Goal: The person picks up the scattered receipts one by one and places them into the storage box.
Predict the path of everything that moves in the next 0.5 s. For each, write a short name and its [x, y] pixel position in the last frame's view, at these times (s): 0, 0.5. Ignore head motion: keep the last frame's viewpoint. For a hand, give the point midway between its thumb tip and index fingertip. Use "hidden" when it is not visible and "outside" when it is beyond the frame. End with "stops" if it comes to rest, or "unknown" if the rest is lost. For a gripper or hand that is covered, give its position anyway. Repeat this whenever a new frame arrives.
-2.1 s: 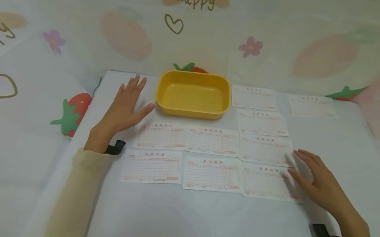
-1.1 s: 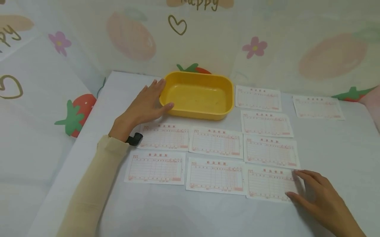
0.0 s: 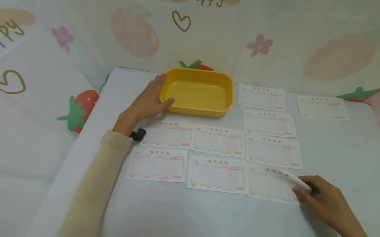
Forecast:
right hand: [285, 181] [296, 181]

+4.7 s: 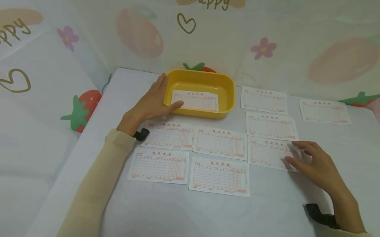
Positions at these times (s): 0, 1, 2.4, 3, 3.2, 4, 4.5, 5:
white receipt with red print: [274, 154] [274, 153] [280, 152] [283, 140] [283, 128] [223, 96] [199, 96] [193, 95]
right hand: [280, 150] [279, 152] [289, 150] [299, 142] [298, 132] [242, 97] [216, 91] [205, 91]

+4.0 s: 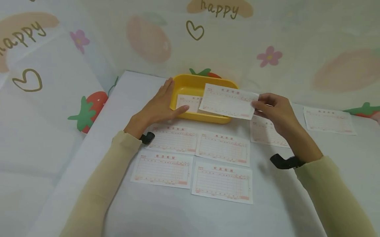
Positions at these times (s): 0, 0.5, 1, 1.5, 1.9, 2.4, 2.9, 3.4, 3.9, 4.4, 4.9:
white receipt with red print: [229, 101] [204, 100] [198, 99] stops
white receipt with red print: [222, 182] [222, 182] [222, 182] [222, 182] [222, 182] [222, 182] [222, 182] [222, 184] [221, 184] [222, 185] [233, 166]
right hand: [247, 103] [221, 96] [210, 95] [209, 97] [221, 112] [229, 140] [233, 171] [237, 183] [235, 182] [239, 180] [249, 165]

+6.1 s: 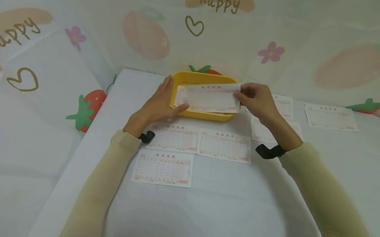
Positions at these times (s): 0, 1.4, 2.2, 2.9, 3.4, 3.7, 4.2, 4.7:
white receipt with red print: [213, 99] [203, 105] stops
white receipt with red print: [224, 146] [224, 146] [224, 146] [224, 146] [226, 145] [228, 143] [228, 140] [230, 138]
right hand: [229, 94] [235, 113] [235, 137] [236, 141] [236, 142] [238, 143] [240, 141] [243, 140]

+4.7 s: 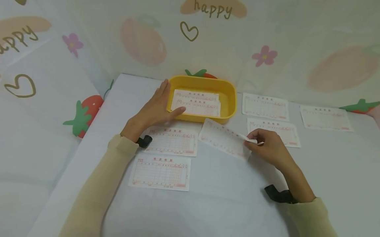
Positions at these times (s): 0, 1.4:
white receipt with red print: [225, 139] [226, 109]
right hand: [240, 141] [244, 109]

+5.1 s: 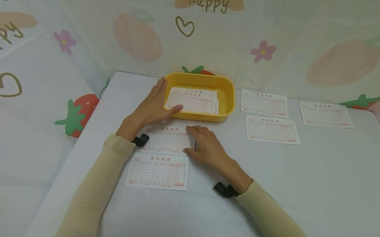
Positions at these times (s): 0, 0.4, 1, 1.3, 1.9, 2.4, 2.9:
white receipt with red print: [168, 140] [168, 139] [174, 137] [180, 136] [196, 124] [210, 93] [199, 100]
right hand: [184, 138] [185, 137] [192, 133] [195, 129] [217, 119] [230, 94] [215, 95]

